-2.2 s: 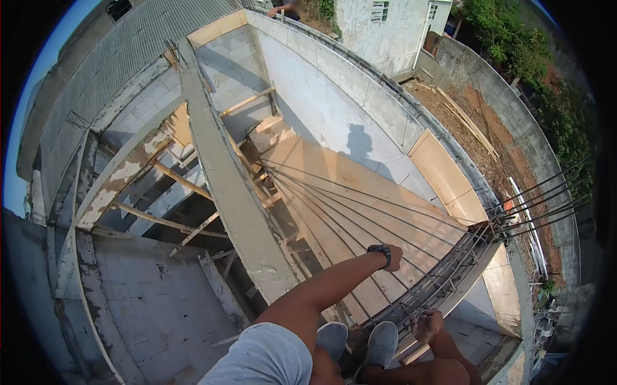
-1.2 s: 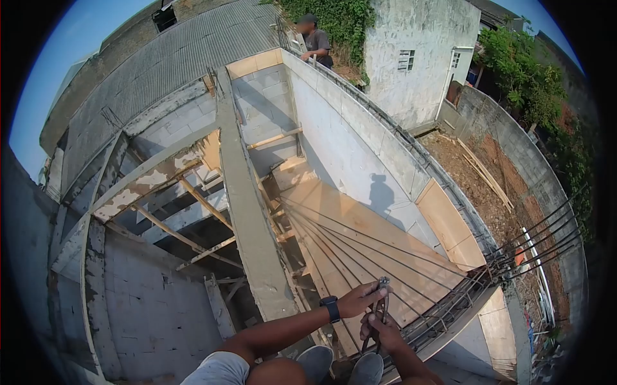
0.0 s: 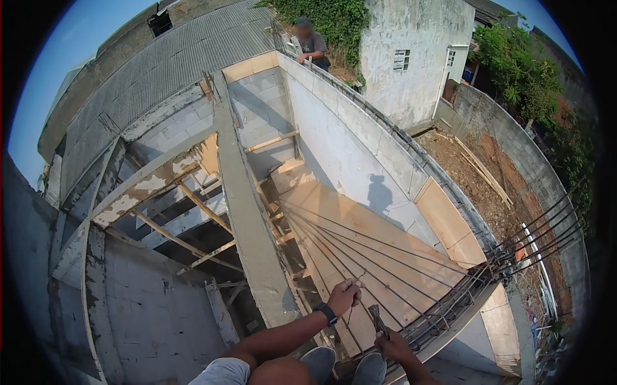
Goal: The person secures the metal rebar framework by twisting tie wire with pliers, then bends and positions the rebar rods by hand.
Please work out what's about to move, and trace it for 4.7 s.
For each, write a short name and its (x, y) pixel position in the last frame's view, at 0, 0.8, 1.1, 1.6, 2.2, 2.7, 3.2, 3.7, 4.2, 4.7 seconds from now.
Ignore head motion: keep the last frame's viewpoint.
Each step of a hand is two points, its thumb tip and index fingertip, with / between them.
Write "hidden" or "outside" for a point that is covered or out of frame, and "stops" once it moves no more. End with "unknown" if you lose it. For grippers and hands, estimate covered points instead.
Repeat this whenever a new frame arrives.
metal pincer pliers: (380, 325) (403, 311) (400, 314) (396, 319) (394, 321) (388, 327) (392, 327) (389, 333) (382, 331) (385, 316)
piece of tie wire: (358, 284) (379, 321) (379, 323) (376, 323) (371, 315) (367, 316) (364, 315) (361, 305) (357, 309) (362, 315)
left hand: (364, 287)/(368, 291) (378, 323)/(379, 330) (381, 321)/(379, 326) (379, 326)/(376, 327) (374, 317)/(370, 316) (369, 319)/(367, 320) (366, 318)/(363, 319) (364, 309)/(360, 309) (359, 312)/(356, 312) (359, 320)/(357, 319)
right hand: (377, 336)/(379, 336) (391, 316)/(391, 316) (388, 320)/(388, 325) (385, 322)/(382, 328) (388, 326)/(387, 329) (385, 332)/(388, 332) (389, 332)/(393, 329) (386, 340)/(392, 344) (386, 343)/(387, 333) (397, 330)/(389, 310)

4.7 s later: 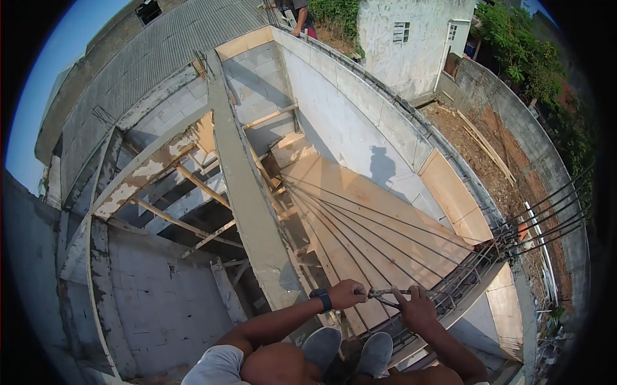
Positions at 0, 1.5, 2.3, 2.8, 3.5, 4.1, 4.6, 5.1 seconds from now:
metal pincer pliers: (391, 295) (387, 300) (383, 306) (386, 316) (385, 314) (379, 316) (395, 305) (385, 310)
piece of tie wire: (367, 294) (364, 289) (369, 289) (367, 309) (360, 297) (300, 165) (371, 269) (359, 271)
left hand: (365, 299)/(363, 298) (365, 292)/(363, 290) (362, 292)/(360, 290) (361, 311)/(357, 308) (354, 297)/(353, 296) (293, 171)/(295, 169) (372, 274)/(374, 273) (360, 273)/(361, 273)
right hand: (404, 310)/(396, 289) (401, 308)/(405, 303) (386, 320)/(392, 319) (402, 327)/(401, 319) (389, 325)/(391, 314) (384, 328)/(386, 319) (393, 316)/(396, 320) (385, 320)/(387, 316)

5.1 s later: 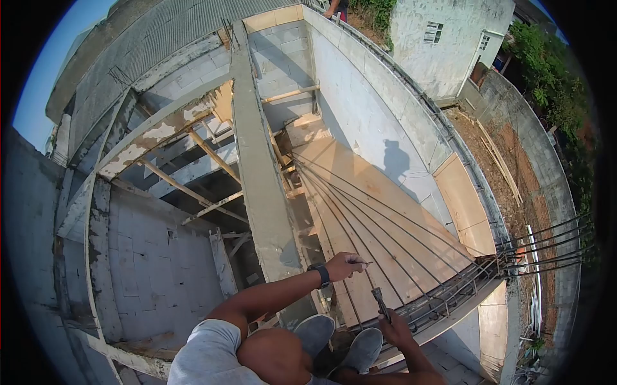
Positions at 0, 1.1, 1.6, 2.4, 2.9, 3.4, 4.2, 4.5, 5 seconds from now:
metal pincer pliers: (383, 307) (376, 316) (375, 316) (405, 309) (397, 312) (400, 311) (391, 313) stops
piece of tie wire: (364, 263) (406, 137) (394, 126) (378, 301) (362, 261) (396, 233) (374, 312) stops
left hand: (365, 265)/(365, 266) (400, 142)/(402, 138) (384, 126)/(385, 126) (376, 303)/(374, 305) (358, 263)/(357, 260) (390, 233)/(392, 230) (371, 313)/(370, 311) stops
right hand: (382, 317)/(384, 313) (375, 327)/(378, 324) (374, 327)/(378, 325) (396, 307)/(394, 309) (390, 312)/(392, 307) (393, 311)/(392, 308) (381, 316)/(386, 315) stops

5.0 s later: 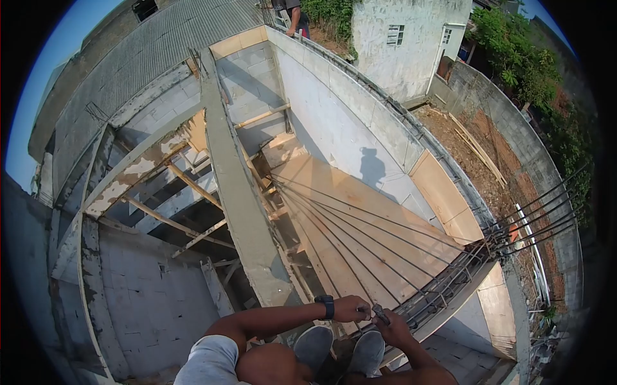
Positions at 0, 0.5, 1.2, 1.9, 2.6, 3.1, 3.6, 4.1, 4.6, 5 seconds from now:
metal pincer pliers: (383, 317) (380, 318) (389, 311) (385, 308) (389, 304) (389, 305) (389, 306) (390, 307) (384, 316) (382, 316)
left hand: (369, 316)/(366, 318) (368, 317)/(363, 321) (369, 309)/(369, 313) (371, 300)/(371, 304) (373, 299)/(373, 300) (377, 298)/(378, 301) (378, 300)/(380, 301) (375, 302)/(377, 305) (373, 302)/(374, 304) (369, 302)/(370, 304)
right hand: (375, 320)/(380, 318) (373, 321)/(378, 319) (383, 311)/(387, 310) (381, 311)/(387, 306) (382, 303)/(383, 302) (385, 306)/(390, 306) (385, 303)/(384, 305) (381, 304)/(380, 313) (379, 305)/(374, 313) (377, 306)/(373, 314)

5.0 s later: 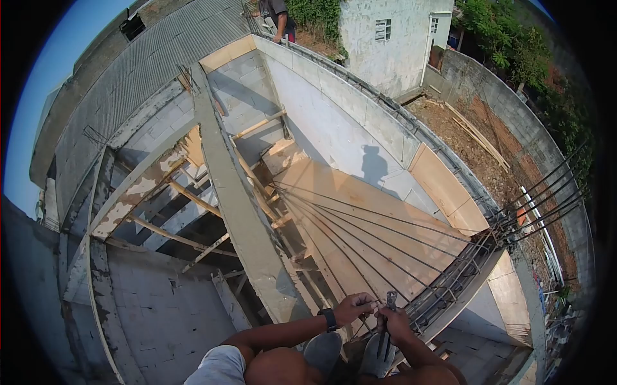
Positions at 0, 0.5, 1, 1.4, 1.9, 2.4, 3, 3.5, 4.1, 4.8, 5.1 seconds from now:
piece of tie wire: (374, 305) (375, 303) (373, 301) (371, 305) (369, 304) (371, 305) (372, 306) (375, 308) (371, 308) (367, 315) (366, 315)
left hand: (374, 305)/(375, 306) (376, 305)/(378, 304) (374, 303)/(375, 302) (373, 306)/(373, 305) (372, 307)/(372, 306) (372, 305)/(372, 305) (373, 307)/(373, 307) (376, 308)/(377, 309) (371, 306)/(373, 308) (371, 312)/(372, 316) (371, 313)/(370, 317)
right hand: (382, 307)/(378, 316) (381, 310)/(383, 317) (380, 311)/(380, 314) (378, 314)/(382, 318) (379, 314)/(382, 318) (380, 313)/(381, 314) (381, 315)/(381, 315) (385, 311)/(384, 315) (377, 314)/(379, 317) (371, 321)/(373, 317) (370, 323)/(375, 318)

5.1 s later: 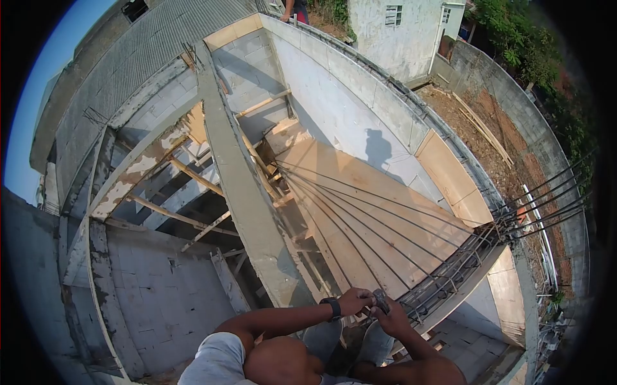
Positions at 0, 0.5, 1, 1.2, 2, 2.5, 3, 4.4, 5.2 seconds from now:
metal pincer pliers: (383, 303) (384, 305) (402, 298) (401, 299) (396, 301) (392, 303) (396, 300) (383, 310) (393, 300)
left hand: (374, 299)/(373, 303) (374, 300)/(376, 301) (366, 268)/(379, 239) (352, 344)/(346, 339) (381, 287)/(418, 259) (371, 284)/(381, 265) (380, 299)/(377, 304) (377, 295)/(373, 307) (377, 302)/(376, 297)
right hand: (373, 309)/(378, 305) (375, 311)/(381, 307) (392, 303)/(397, 304) (390, 304)/(395, 304) (382, 307)/(389, 303) (383, 306)/(387, 306) (387, 303)/(388, 305) (376, 313)/(381, 311) (384, 303)/(386, 304)

